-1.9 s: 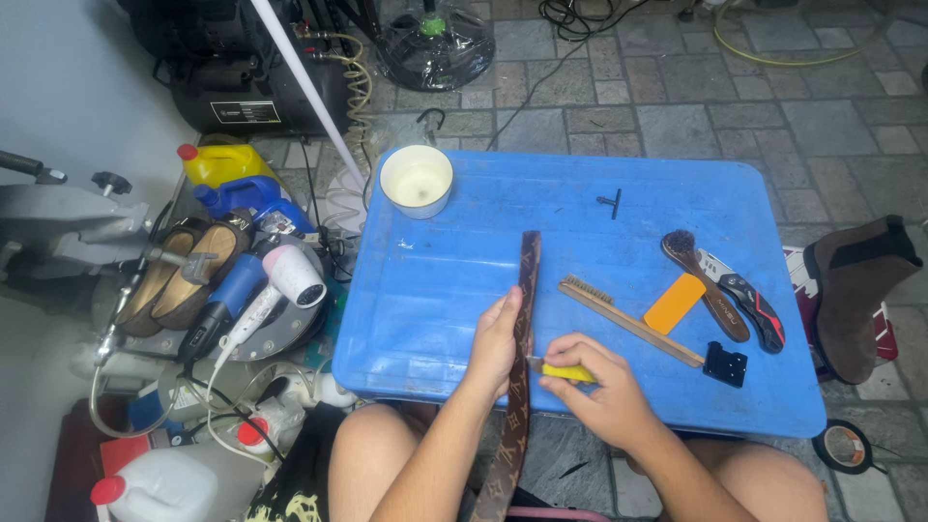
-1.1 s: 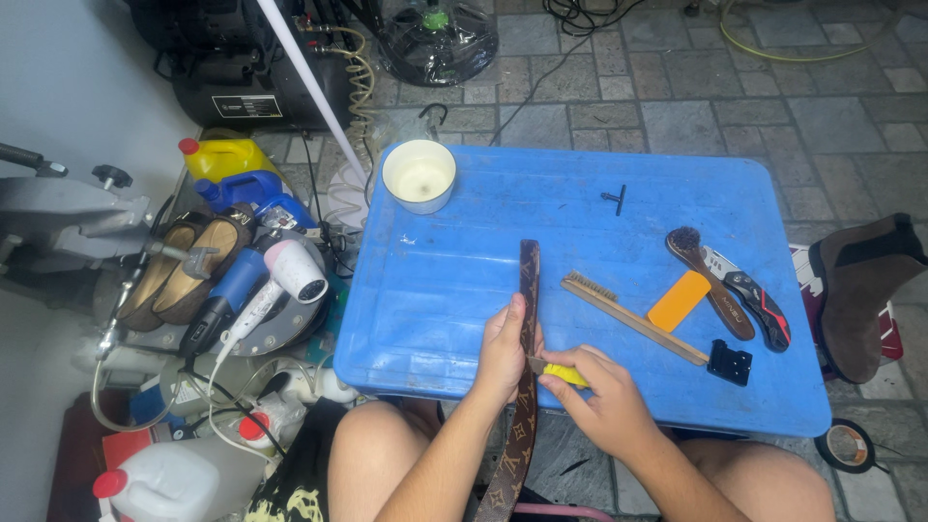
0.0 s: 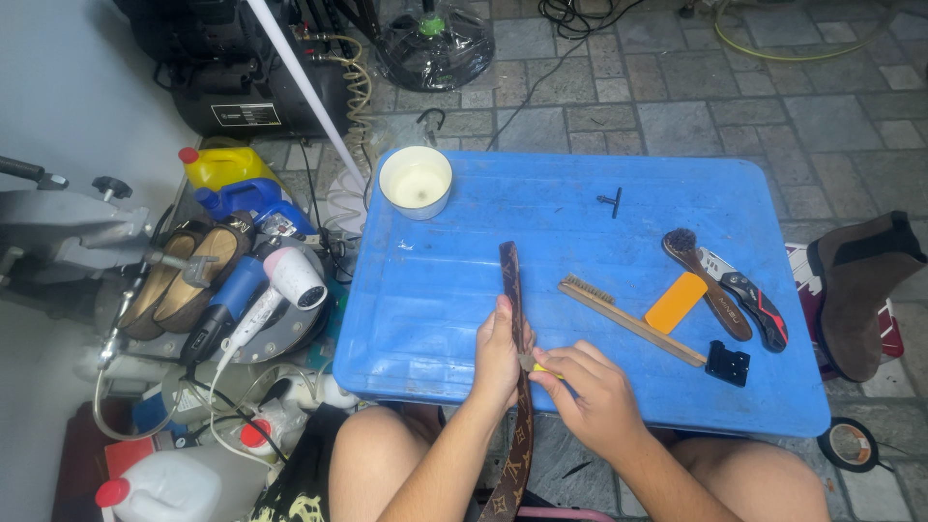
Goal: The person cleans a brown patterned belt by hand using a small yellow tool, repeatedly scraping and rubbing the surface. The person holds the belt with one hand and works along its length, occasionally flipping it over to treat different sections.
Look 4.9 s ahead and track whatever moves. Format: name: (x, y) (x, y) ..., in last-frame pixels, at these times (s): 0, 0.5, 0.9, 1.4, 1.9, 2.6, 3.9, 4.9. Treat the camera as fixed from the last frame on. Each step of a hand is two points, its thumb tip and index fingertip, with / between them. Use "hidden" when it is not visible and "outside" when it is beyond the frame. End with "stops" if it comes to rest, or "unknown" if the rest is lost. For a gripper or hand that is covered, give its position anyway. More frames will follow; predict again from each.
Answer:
small yellow scraper tool: (544, 370) (543, 365) (541, 366) (550, 353) (545, 363) (553, 352) (543, 352) (541, 355)
left hand: (497, 297)/(520, 328) (501, 297)/(525, 326) (501, 297)/(522, 329) (514, 305)/(538, 327) (505, 300)/(529, 327) (513, 305)/(539, 326) (511, 299)/(540, 311) (512, 298)/(540, 312)
right hand: (535, 376)/(538, 359) (532, 367)/(535, 353) (531, 371)/(534, 356) (540, 354)/(543, 345) (537, 366)/(537, 351) (540, 352)/(540, 343) (537, 356)/(538, 347) (538, 362)/(540, 346)

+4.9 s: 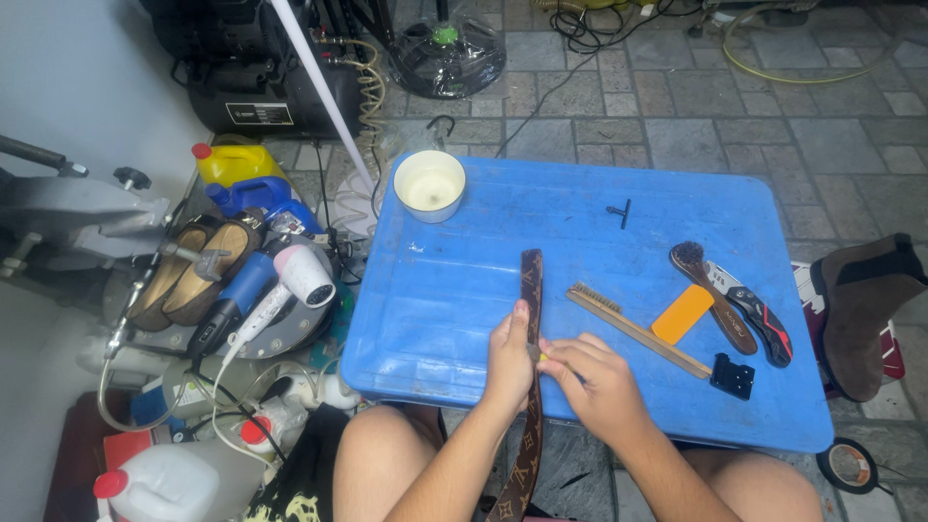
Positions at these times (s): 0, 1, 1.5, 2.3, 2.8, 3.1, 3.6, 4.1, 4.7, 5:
brown patterned belt: (534, 390) (537, 390) (538, 389) (531, 389) (558, 362) (524, 363) (503, 360) (563, 352) (564, 331) (559, 343)
small yellow scraper tool: (548, 360) (556, 351) (558, 350) (570, 369) (612, 345) (581, 340) (546, 340) (603, 348) (601, 340) (599, 334)
left hand: (519, 302)/(547, 317) (524, 303)/(547, 328) (518, 306)/(542, 331) (537, 305)/(542, 317) (607, 391)/(629, 362) (566, 398)/(565, 355) (525, 395)/(515, 348) (503, 391)/(504, 345) (559, 284)/(564, 280) (556, 285)/(560, 285)
right hand: (544, 367)/(547, 351) (549, 352)/(550, 347) (544, 349)/(546, 334) (547, 374)/(543, 357) (583, 341)/(589, 335) (556, 336)/(559, 326) (533, 340)/(535, 333) (580, 346)/(584, 339) (620, 337)/(609, 318) (590, 343)/(593, 326)

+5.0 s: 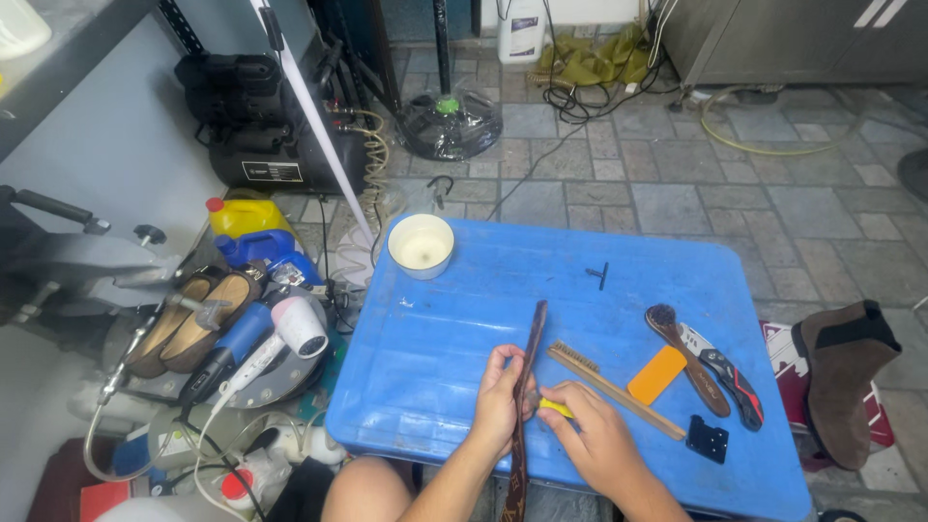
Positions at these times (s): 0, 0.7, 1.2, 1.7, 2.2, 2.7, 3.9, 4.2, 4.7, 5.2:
brown patterned belt: (519, 413) (520, 417) (521, 421) (523, 422) (524, 424) (516, 424) (523, 429) (522, 427) (525, 427) (520, 439)
small yellow scraper tool: (554, 407) (533, 401) (528, 399) (528, 388) (528, 382) (523, 408) (536, 390) (593, 368) (571, 386) (571, 388)
left hand: (518, 355)/(523, 355) (506, 347)/(526, 375) (505, 348)/(526, 377) (510, 350)/(530, 376) (508, 350)/(529, 374) (501, 345)/(519, 371) (507, 352)/(527, 374) (512, 354)/(528, 382) (528, 337)/(525, 316) (536, 343)/(541, 339)
right hand: (544, 416)/(549, 398) (531, 415)/(544, 405) (529, 409)/(537, 402) (532, 395)/(536, 390) (529, 388)/(534, 388) (526, 417)/(532, 412) (529, 392)/(531, 393) (574, 357)/(578, 358) (557, 383)/(555, 388) (553, 382)/(546, 387)

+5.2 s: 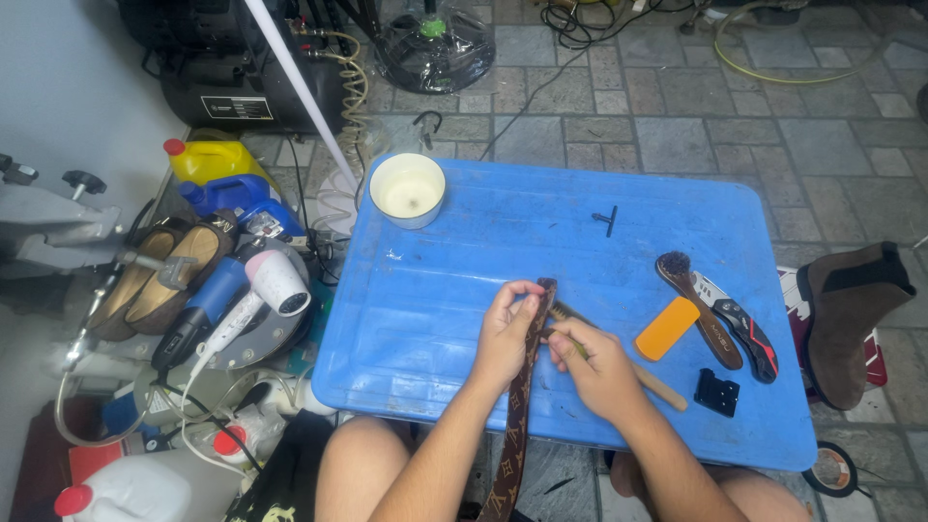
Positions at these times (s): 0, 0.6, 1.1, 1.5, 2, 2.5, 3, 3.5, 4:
small yellow scraper tool: (573, 344) (550, 332) (548, 333) (544, 340) (549, 327) (548, 328) (548, 329) (541, 339) (544, 338)

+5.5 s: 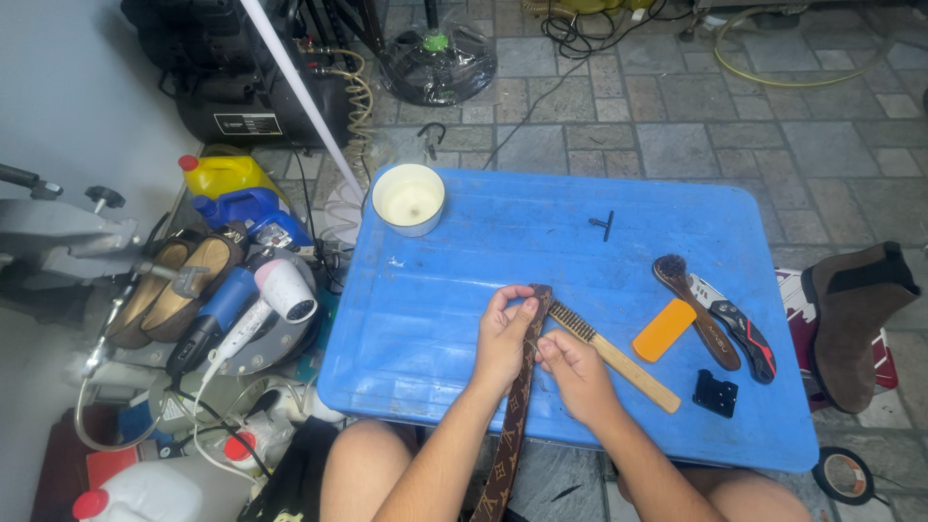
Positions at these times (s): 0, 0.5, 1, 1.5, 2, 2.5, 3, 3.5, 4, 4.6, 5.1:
small yellow scraper tool: (541, 344) (536, 353) (541, 344) (525, 381) (538, 357) (551, 334) (545, 343) (547, 336) (547, 337) hidden hidden
left hand: (533, 301)/(531, 294) (534, 303)/(534, 295) (531, 299)/(530, 292) (529, 299)/(527, 293) (537, 312)/(545, 294) (541, 307)/(553, 327) stops
right hand: (544, 344)/(538, 358) (538, 354)/(540, 372) (543, 340)/(538, 361) (524, 381)/(541, 392) (562, 330)/(550, 342) (553, 340)/(546, 355) (551, 347)/(547, 364) (550, 344)/(543, 354) (548, 343)/(541, 355) (558, 334)/(552, 351) (554, 334)/(548, 352)

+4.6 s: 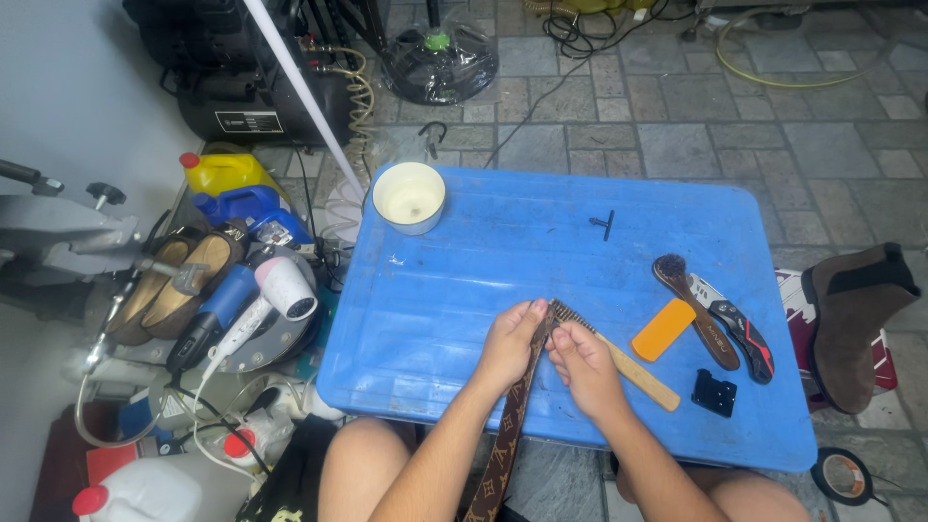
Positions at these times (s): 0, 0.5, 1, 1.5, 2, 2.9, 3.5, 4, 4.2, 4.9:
right hand: (559, 333)/(552, 350) (554, 333)/(548, 351) (554, 334)/(548, 350) (559, 334)/(551, 350) (550, 339)/(543, 352) (551, 339)/(546, 354) (550, 339)/(543, 352) (545, 346)/(540, 359) (538, 354)/(537, 368) (535, 366)/(540, 377)

